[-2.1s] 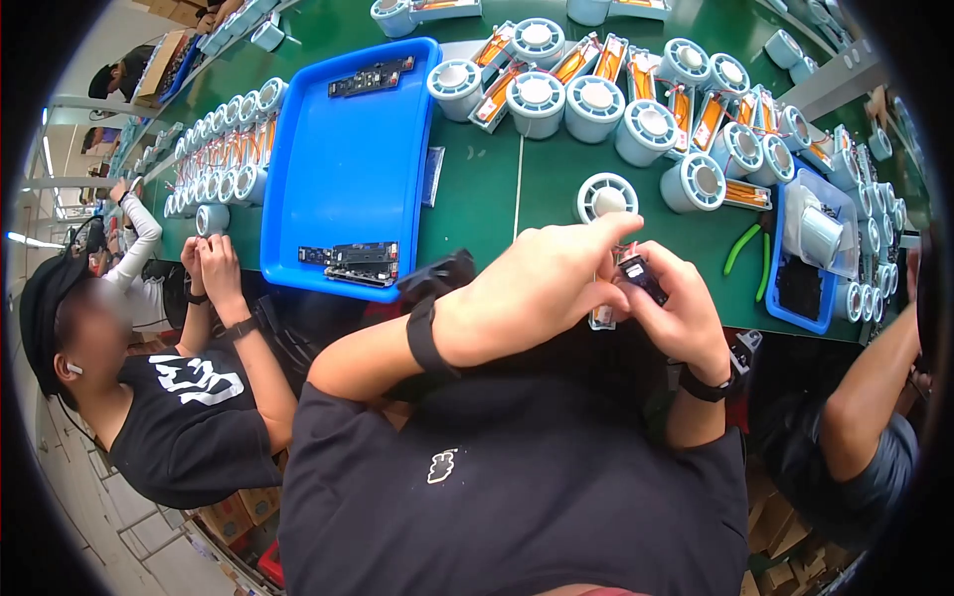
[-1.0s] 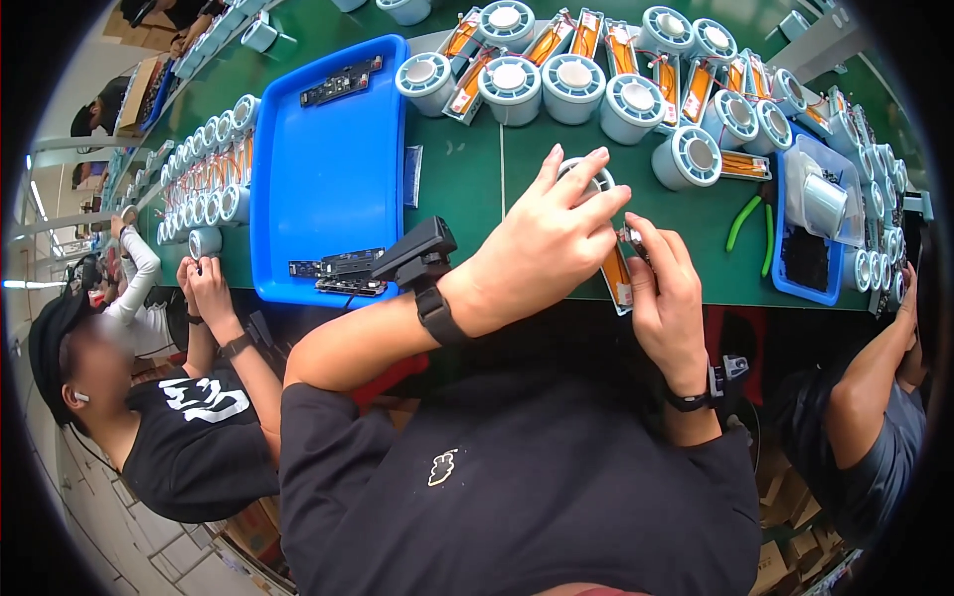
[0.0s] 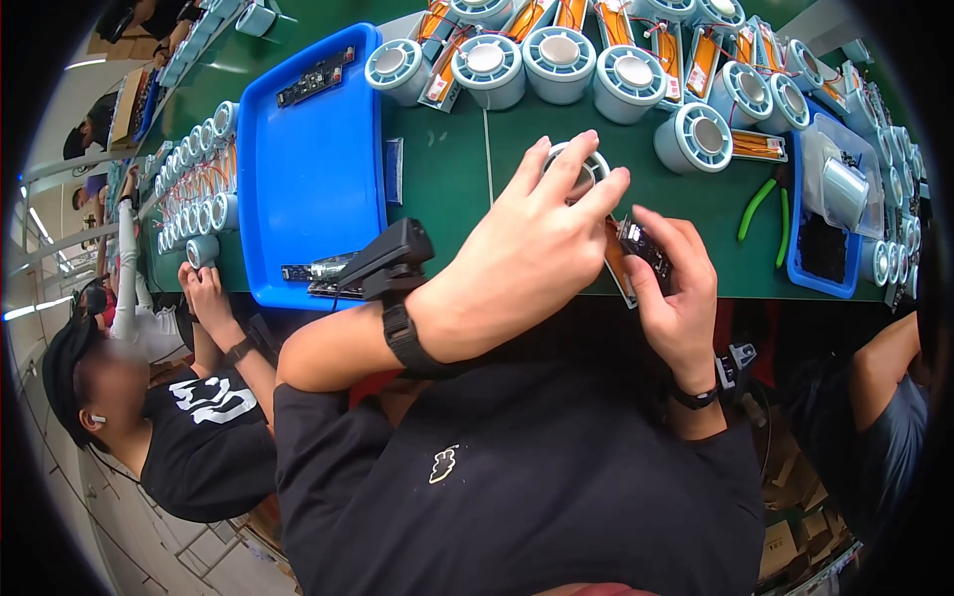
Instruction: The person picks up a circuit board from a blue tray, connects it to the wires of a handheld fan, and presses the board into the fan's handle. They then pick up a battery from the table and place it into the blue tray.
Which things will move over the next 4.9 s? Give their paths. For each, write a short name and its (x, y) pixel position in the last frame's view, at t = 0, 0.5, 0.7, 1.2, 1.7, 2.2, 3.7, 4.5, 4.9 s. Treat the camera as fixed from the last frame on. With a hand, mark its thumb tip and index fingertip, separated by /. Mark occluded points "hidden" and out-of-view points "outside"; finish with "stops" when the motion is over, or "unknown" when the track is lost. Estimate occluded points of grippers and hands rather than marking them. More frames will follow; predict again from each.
light blue handheld fan: (596, 213) (603, 221) (600, 216) (611, 215) (608, 207) outside outside stops
black circuit board: (645, 250) (644, 250) (626, 251) (619, 247) (621, 248) outside outside stops
light blue handheld fan: (405, 55) (405, 55) (405, 55) (405, 55) (405, 55) (405, 55) (580, 198) (555, 208) (555, 208)
black circuit board: (319, 76) (319, 76) (319, 76) (319, 76) (319, 76) hidden (333, 73) (537, 267) (527, 223)
left hand: (582, 234)/(578, 222) (577, 231)/(581, 226) (590, 224)/(574, 224) (591, 231)/(573, 230) (588, 238)/(586, 229) outside (335, 79)/(337, 58) (521, 269)/(544, 235) (534, 238)/(545, 185)
right hand: (631, 259)/(636, 213) (630, 258)/(641, 217) (618, 265)/(626, 223) (653, 267)/(645, 224) (642, 252)/(640, 218) (695, 231)/(656, 215) (648, 248)/(640, 233) (622, 239)/(616, 212) (647, 201)/(643, 186)

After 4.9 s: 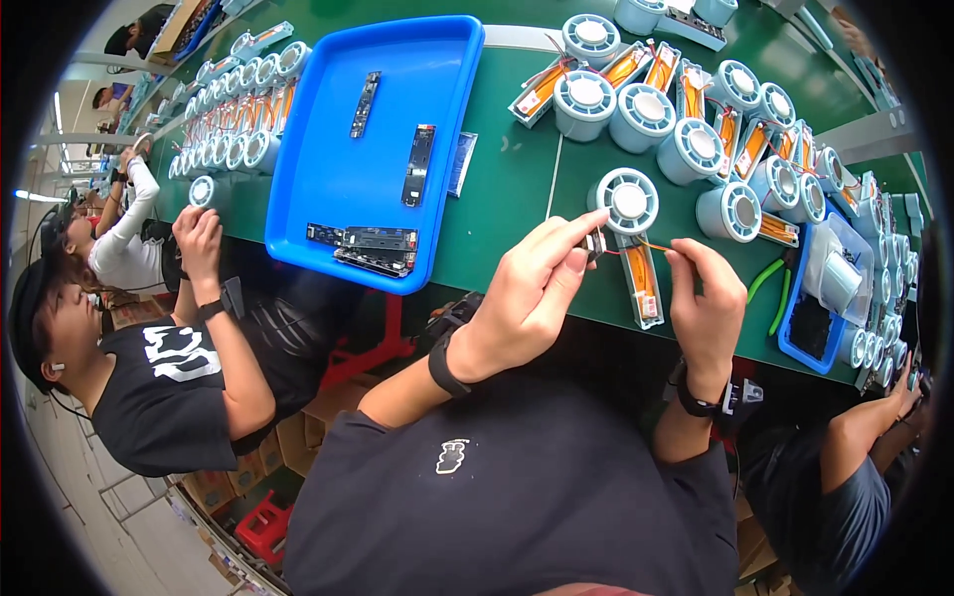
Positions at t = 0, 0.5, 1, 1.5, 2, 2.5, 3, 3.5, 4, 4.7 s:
black circuit board: (590, 246) (599, 256) (602, 276) (596, 287) (583, 263) (597, 271) (574, 251) (550, 232) (596, 276) (599, 274)
left hand: (587, 261)/(605, 217) (601, 269)/(609, 217) (605, 282)/(621, 253) (600, 303)/(621, 283) (594, 279)/(608, 238) (602, 289)/(615, 252) (604, 278)/(627, 257) (572, 244)/(566, 201) (594, 301)/(611, 258) (604, 298)/(619, 253)
right hand: (676, 254)/(675, 241) (635, 254)/(637, 242) (623, 267)/(628, 259) (611, 287)/(631, 277) (645, 263)/(645, 259) (615, 263)/(614, 258) (621, 282)/(625, 268) (600, 272)/(594, 257) (623, 268)/(626, 265) (620, 267)/(625, 262)

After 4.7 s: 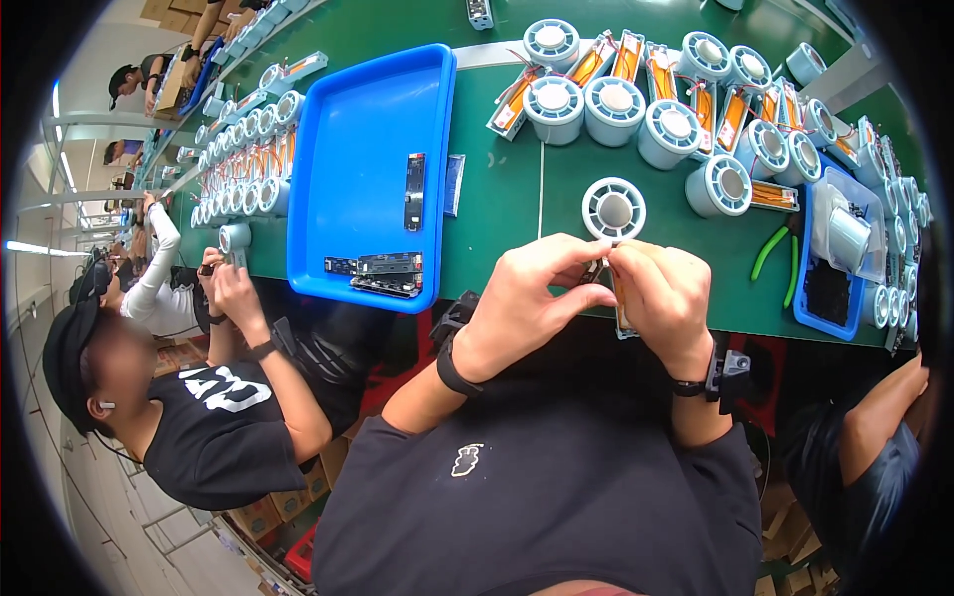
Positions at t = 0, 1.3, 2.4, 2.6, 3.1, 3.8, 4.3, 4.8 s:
light blue handheld fan: (616, 234) (616, 234) (616, 234) (616, 234) (616, 234) (627, 253) (628, 246) (629, 245)
black circuit board: (592, 271) (593, 276) (599, 278) (597, 280) (594, 278) (673, 283) (670, 258) (657, 259)
left hand: (603, 294)/(611, 247) (602, 294)/(606, 252) (606, 303)/(604, 261) (604, 305)/(605, 267) (607, 297)/(605, 266) (626, 270)/(640, 260) (643, 263)/(634, 253) (629, 265)/(634, 254)
right hand: (615, 261)/(617, 256) (613, 274)/(617, 263) (616, 268)/(623, 263) (617, 277)/(629, 270) (618, 279)/(630, 275) (663, 290)/(669, 269) (666, 268)/(667, 246) (653, 267)/(652, 244)

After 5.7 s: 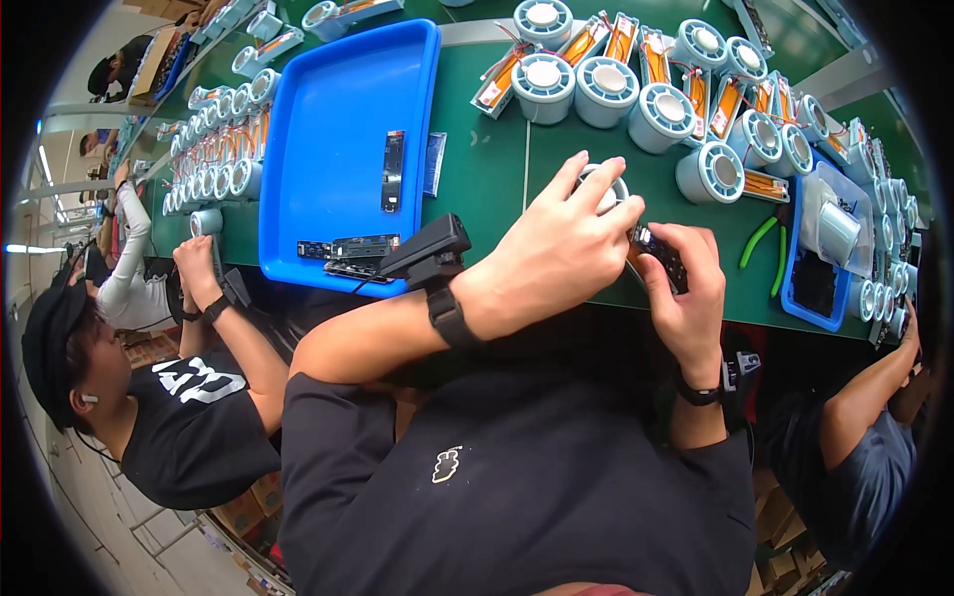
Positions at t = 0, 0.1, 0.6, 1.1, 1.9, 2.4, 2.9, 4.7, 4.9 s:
light blue handheld fan: (619, 225) (622, 231) (616, 225) outside outside stops
black circuit board: (660, 258) (663, 262) (642, 255) (664, 1) outside outside stops
light blue handheld fan: (346, 1) (346, 1) (346, 1) (346, 1) outside (486, 53) (450, 97) stops
light blue handheld fan: (344, 15) (344, 15) (344, 15) (344, 15) (344, 15) (344, 15) outside (619, 207) (619, 207)
light blue handheld fan: (262, 55) (262, 55) (262, 55) (262, 55) (262, 55) (262, 55) (262, 55) (469, 34) (469, 31)
left hand: (611, 248)/(609, 230) (608, 248)/(607, 233) (606, 254)/(601, 244) (586, 10)/(575, 2) outside (488, 113)/(486, 58) outside (508, 49)/(520, 7) (493, 163)/(513, 52)
right hand: (646, 257)/(656, 222) (646, 259)/(656, 223) (650, 266)/(644, 236) (725, 259)/(670, 247) (692, 244)/(668, 254) (688, 245)/(668, 256) (688, 239)/(668, 245) (692, 240)/(673, 246) (695, 237)/(676, 246)

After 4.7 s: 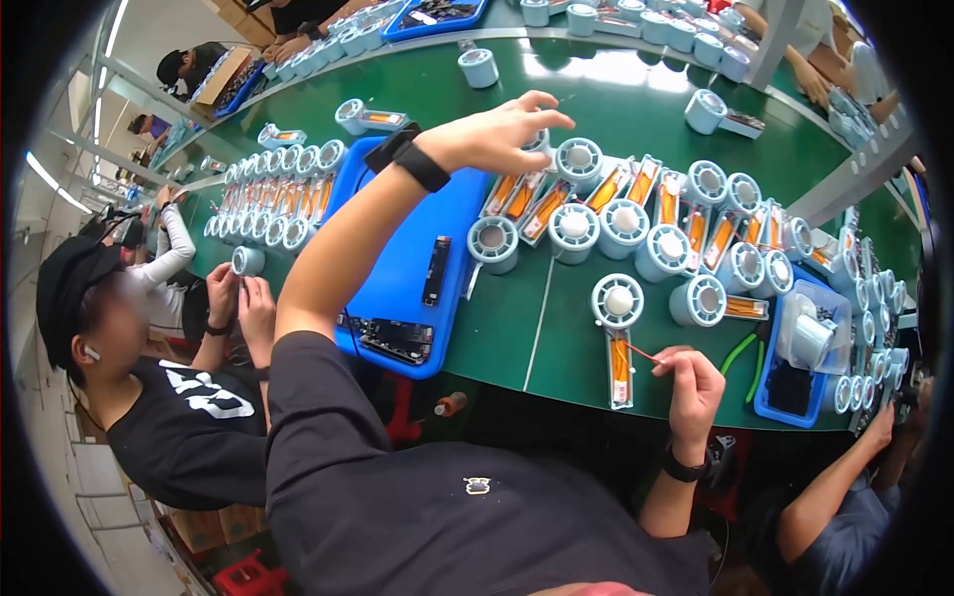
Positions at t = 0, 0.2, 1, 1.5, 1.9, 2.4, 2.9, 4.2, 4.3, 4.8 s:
light blue handheld fan: (365, 118) (365, 118) (406, 95) (429, 163) (423, 173) (433, 169) (407, 171) stops
black circuit board: (437, 270) (437, 270) (437, 270) (437, 270) (437, 270) (437, 270) (437, 270) (590, 357) (591, 356) (584, 360)
left hand: (551, 181)/(566, 140) (523, 280)/(555, 184) (401, 115)/(410, 94) (420, 190)/(431, 168) (406, 80)/(386, 96) (454, 177)/(452, 151) (423, 273)/(408, 246) (592, 368)/(616, 326) (591, 368)/(615, 332) (585, 365)/(606, 338)
right hand: (679, 359)/(662, 363) (682, 356)/(665, 363) (684, 365)/(667, 372) (687, 362)/(670, 368) (700, 367)/(682, 374) (691, 362)/(674, 363) (658, 375)/(653, 359) (607, 356)/(610, 343) (608, 354)/(612, 342) (605, 358)/(608, 349)

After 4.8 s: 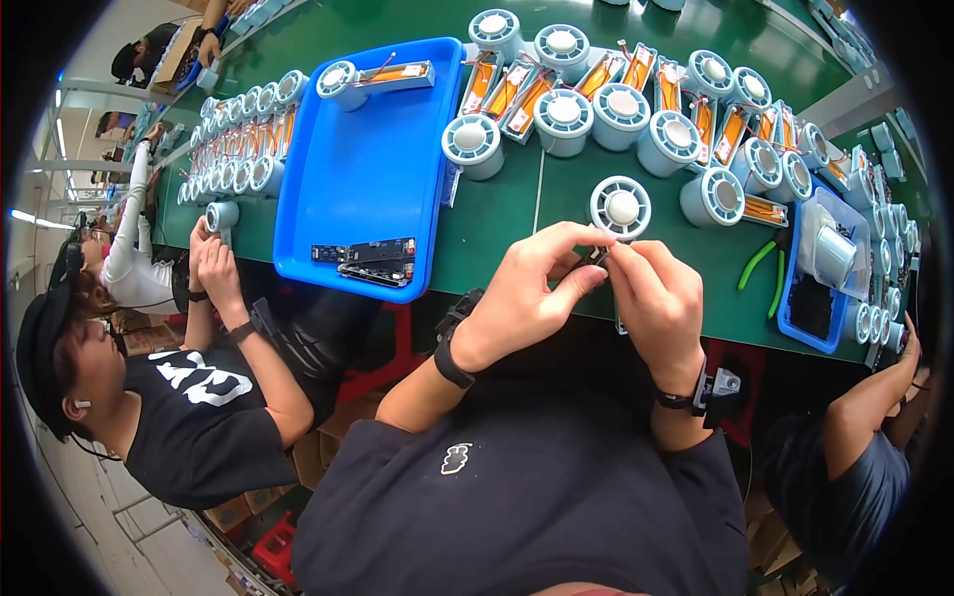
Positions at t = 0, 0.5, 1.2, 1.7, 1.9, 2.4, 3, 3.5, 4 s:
black circuit board: (589, 261) (591, 276) (591, 264) (597, 270) (600, 271) (617, 272) (591, 271) (592, 273) (602, 274)
left hand: (590, 268)/(611, 235) (599, 286)/(619, 262) (588, 284)/(604, 248) (598, 287)/(612, 248) (601, 289)/(614, 252) (601, 279)/(621, 249) (587, 286)/(604, 250) (592, 287)/(608, 249) (600, 281)/(614, 249)
right hand: (613, 259)/(616, 248) (608, 263)/(629, 255) (627, 258)/(631, 243) (621, 262)/(619, 260) (623, 258)/(619, 259) (630, 270)/(619, 266) (621, 263)/(616, 265) stops

